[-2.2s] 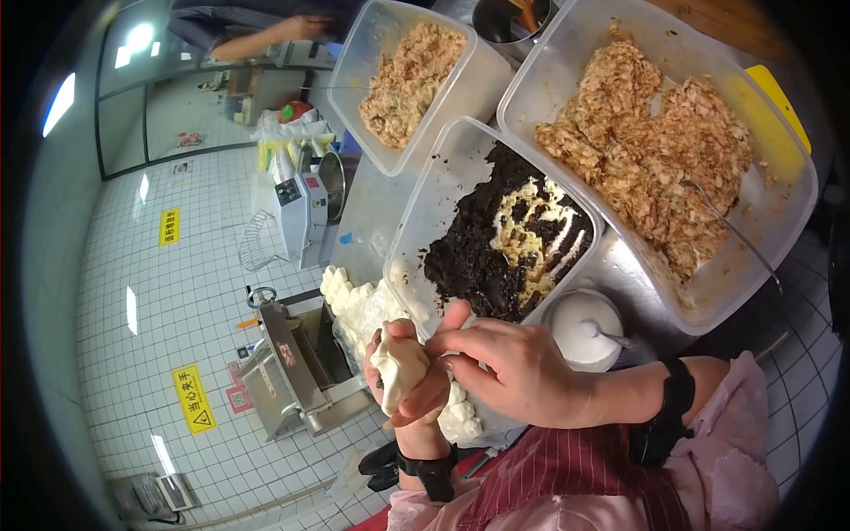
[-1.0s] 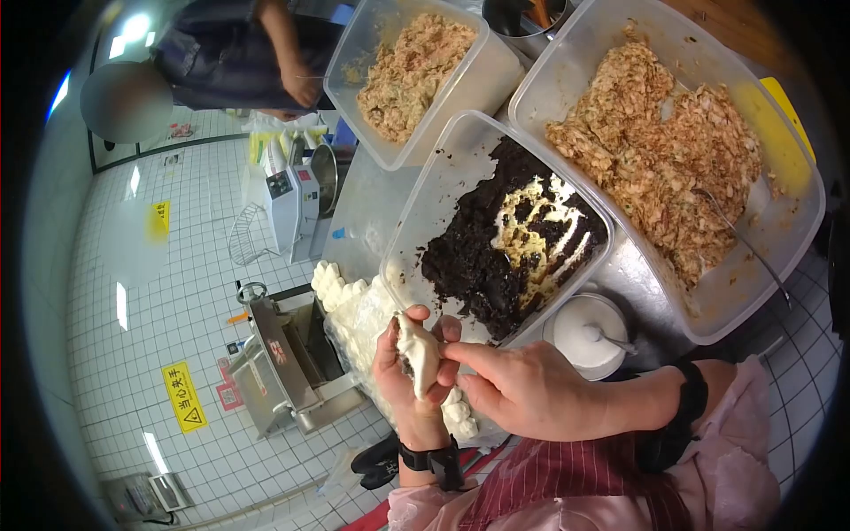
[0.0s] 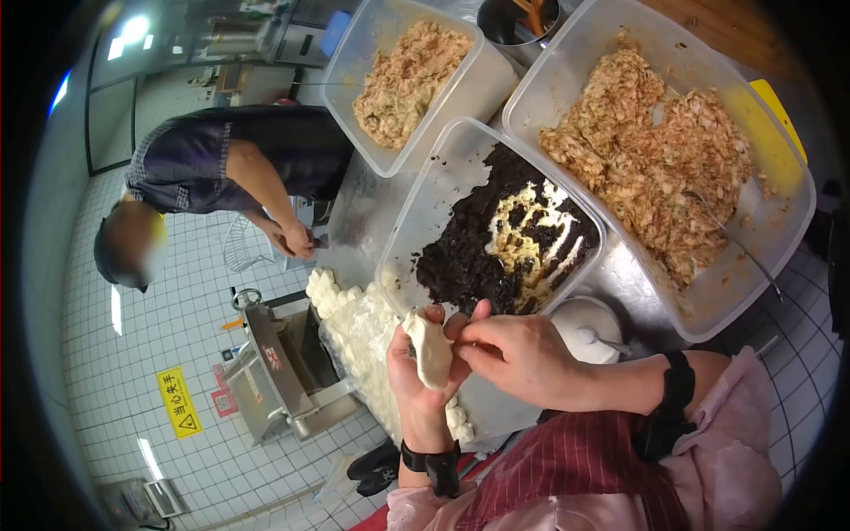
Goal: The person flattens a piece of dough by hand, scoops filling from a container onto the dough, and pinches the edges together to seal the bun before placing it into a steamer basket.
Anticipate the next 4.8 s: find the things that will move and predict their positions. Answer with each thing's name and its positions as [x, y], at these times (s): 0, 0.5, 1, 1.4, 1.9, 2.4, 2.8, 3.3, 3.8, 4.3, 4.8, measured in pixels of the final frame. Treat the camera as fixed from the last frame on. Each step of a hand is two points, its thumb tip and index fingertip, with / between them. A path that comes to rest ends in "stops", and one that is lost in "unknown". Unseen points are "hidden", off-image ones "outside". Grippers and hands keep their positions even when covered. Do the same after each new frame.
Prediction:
white filled bun: [429, 350] [442, 350] [438, 348] [446, 351] [440, 349] [453, 347] [474, 394] [498, 411] [526, 400] [528, 405] [511, 387]
left hand: [409, 318]/[433, 317] [418, 317]/[443, 316] [410, 322]/[433, 319] [421, 322]/[439, 320] [416, 323]/[434, 319] [441, 339]/[461, 311] [473, 384]/[483, 353] [501, 403]/[513, 376] [517, 392]/[534, 356] [537, 392]/[550, 365] [493, 391]/[520, 350]
right hand: [472, 348]/[471, 339] [472, 344]/[473, 338] [479, 334]/[478, 327] [476, 340]/[473, 335] [478, 355]/[468, 331] [501, 333]/[490, 309] [506, 389]/[501, 363] [515, 416]/[512, 397] [540, 394]/[541, 374] [527, 398]/[523, 383] [531, 383]/[527, 358]

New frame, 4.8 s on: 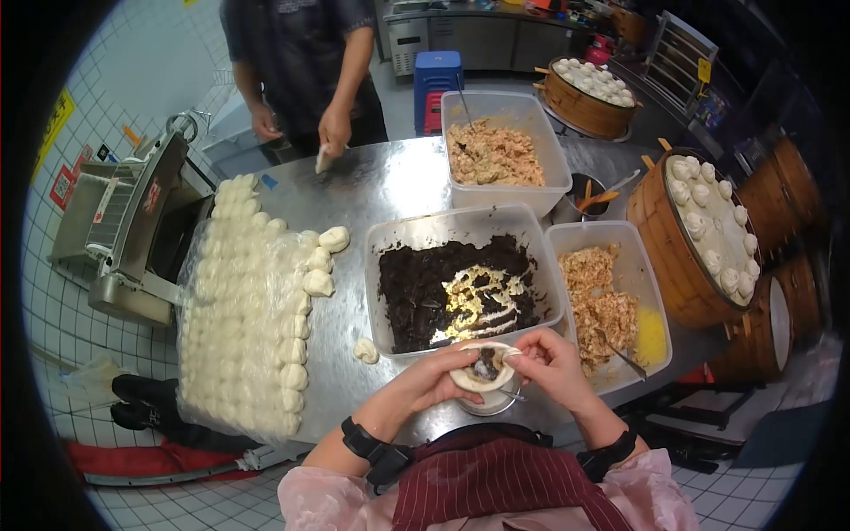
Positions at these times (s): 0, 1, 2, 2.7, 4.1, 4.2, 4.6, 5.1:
white filled bun: [482, 366] [485, 376] [485, 361] [479, 377] [475, 369] [476, 371] [467, 373] [416, 380]
left hand: [479, 359]/[496, 345] [492, 363]/[503, 356] [487, 363]/[502, 340] [475, 321]/[503, 362] [474, 313]/[492, 360] [475, 316]/[491, 363] [468, 312]/[486, 365] [414, 321]/[444, 370]
right hand: [512, 364]/[510, 348] [502, 364]/[500, 354] [504, 363]/[505, 353] [494, 376]/[495, 362] [499, 372]/[493, 357] [501, 374]/[493, 358] [490, 377]/[488, 365] [446, 395]/[435, 390]

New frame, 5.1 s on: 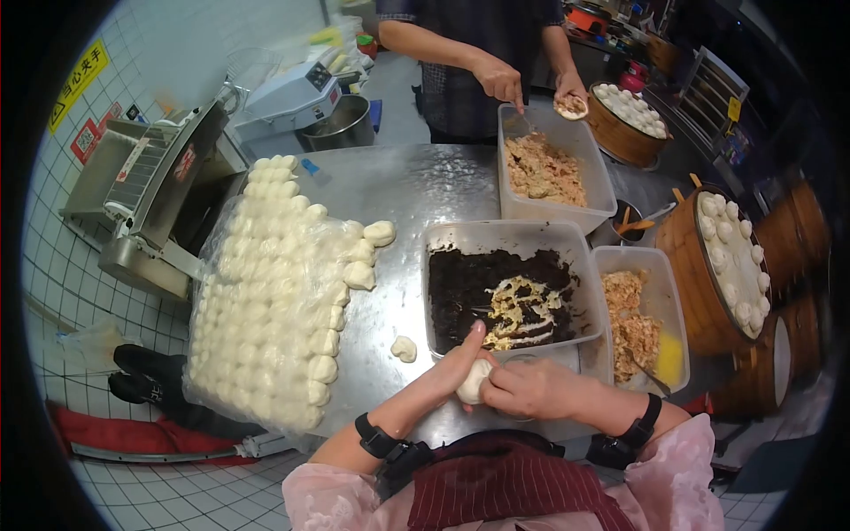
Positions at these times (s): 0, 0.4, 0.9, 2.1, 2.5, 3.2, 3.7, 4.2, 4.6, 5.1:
white filled bun: [474, 381] [421, 376] [411, 364] [617, 356] [659, 334] [784, 257] [774, 252] [771, 242] [757, 242] hidden
left hand: [477, 324]/[498, 373] [395, 319]/[443, 366] [389, 310]/[437, 347] [610, 295]/[628, 335] [650, 284]/[659, 306] [632, 268]/[643, 287] [652, 267]/[660, 286] [620, 271]/[624, 291] [589, 275]/[595, 293] [378, 354]/[399, 345]
right hand: [504, 398]/[495, 392] [441, 316]/[437, 305] [452, 315]/[438, 307] [652, 361]/[660, 337] [698, 343]/[712, 297] [757, 262]/[740, 257] [760, 260]/[740, 249] [731, 256]/[746, 242] [722, 256]/[736, 243] [676, 203]/[671, 186]

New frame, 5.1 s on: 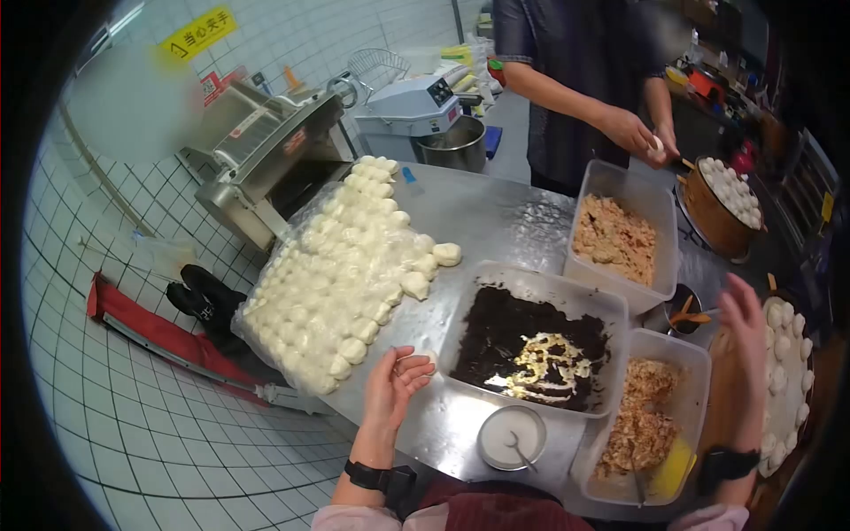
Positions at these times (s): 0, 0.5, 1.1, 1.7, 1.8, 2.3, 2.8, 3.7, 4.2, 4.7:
white piece of dough: [448, 254] [448, 254] [453, 259] [366, 375] [373, 391] [373, 400] [385, 401] [386, 406] [525, 436] [611, 443]
long metal filling spoon: hidden hidden hidden hidden hidden hidden hidden [626, 485] [643, 473] [653, 465]
left hand: [390, 350]/[412, 351] [350, 328]/[364, 331] [361, 326]/[373, 331] [349, 357]/[372, 360] [353, 364]/[375, 371] [358, 381]/[367, 388] [374, 371]/[385, 387] [367, 370]/[405, 379] [528, 410]/[544, 410] [618, 432]/[622, 426]
right hand: [726, 300]/[729, 280] [441, 245]/[455, 228] [450, 266]/[463, 261] [360, 374]/[373, 367] [367, 387]/[380, 392] [376, 412]/[376, 384] [390, 445]/[385, 414] [399, 410]/[404, 403] [636, 486]/[639, 483] [643, 477]/[644, 473]

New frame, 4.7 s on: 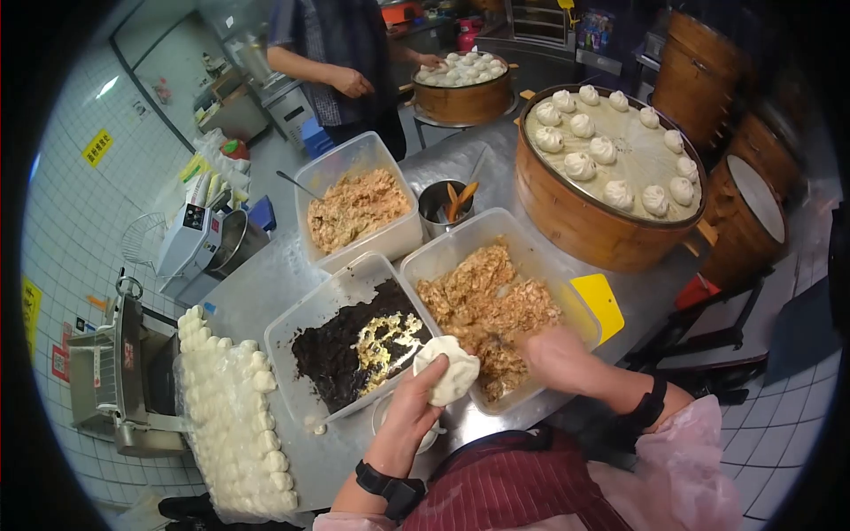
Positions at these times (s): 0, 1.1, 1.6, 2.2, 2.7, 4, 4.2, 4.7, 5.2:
white piece of dough: [446, 369] [441, 367] [438, 366] [462, 323] [439, 331] [309, 447] [282, 441] [277, 425] [284, 427]
long metal filling spoon: [518, 344] [504, 354] [505, 359] [503, 328] [488, 330] [531, 349] stops
thin metal paste spoon: hidden hidden hidden hidden hidden [312, 383] [324, 366] [324, 374] [312, 397]
left hand: [442, 356]/[452, 344] [448, 359]/[445, 343] [445, 358]/[445, 341] [478, 318]/[467, 302] [442, 329]/[437, 310] [289, 433]/[304, 423] [275, 439]/[282, 422] [266, 422]/[277, 406] [267, 419]/[277, 406]
right hand: [534, 355]/[533, 351] [516, 366]/[519, 366] [515, 361]/[512, 371] [539, 362]/[534, 348] [543, 369]/[533, 350] [315, 382]/[317, 370] [331, 377]/[335, 377] [326, 379]/[329, 377] [312, 400]/[324, 400]

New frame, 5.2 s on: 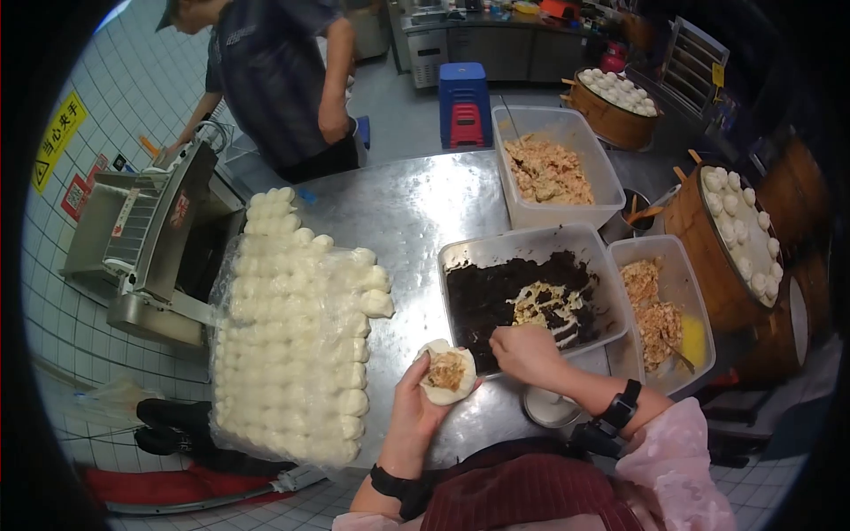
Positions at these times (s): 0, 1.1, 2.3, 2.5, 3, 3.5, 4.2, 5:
white piece of dough: [446, 372] [467, 369] [471, 406] [501, 416] [525, 421] [536, 413] [546, 408] [561, 409]
thin metal paste spoon: [493, 344] [530, 362] hidden hidden hidden hidden hidden hidden
left hand: [425, 357]/[442, 343] [466, 368]/[463, 341] [478, 414]/[475, 383] [504, 421]/[505, 395] [522, 404]/[529, 398] [529, 403]/[537, 391] [540, 389]/[550, 383] [566, 401]/[566, 384]
right hand: [496, 347]/[503, 350] [567, 372]/[566, 374] [578, 400]/[578, 390] [598, 408]/[601, 394] [591, 400]/[588, 396] [606, 401]/[599, 401] [603, 400]/[600, 395] [588, 402]/[581, 392]

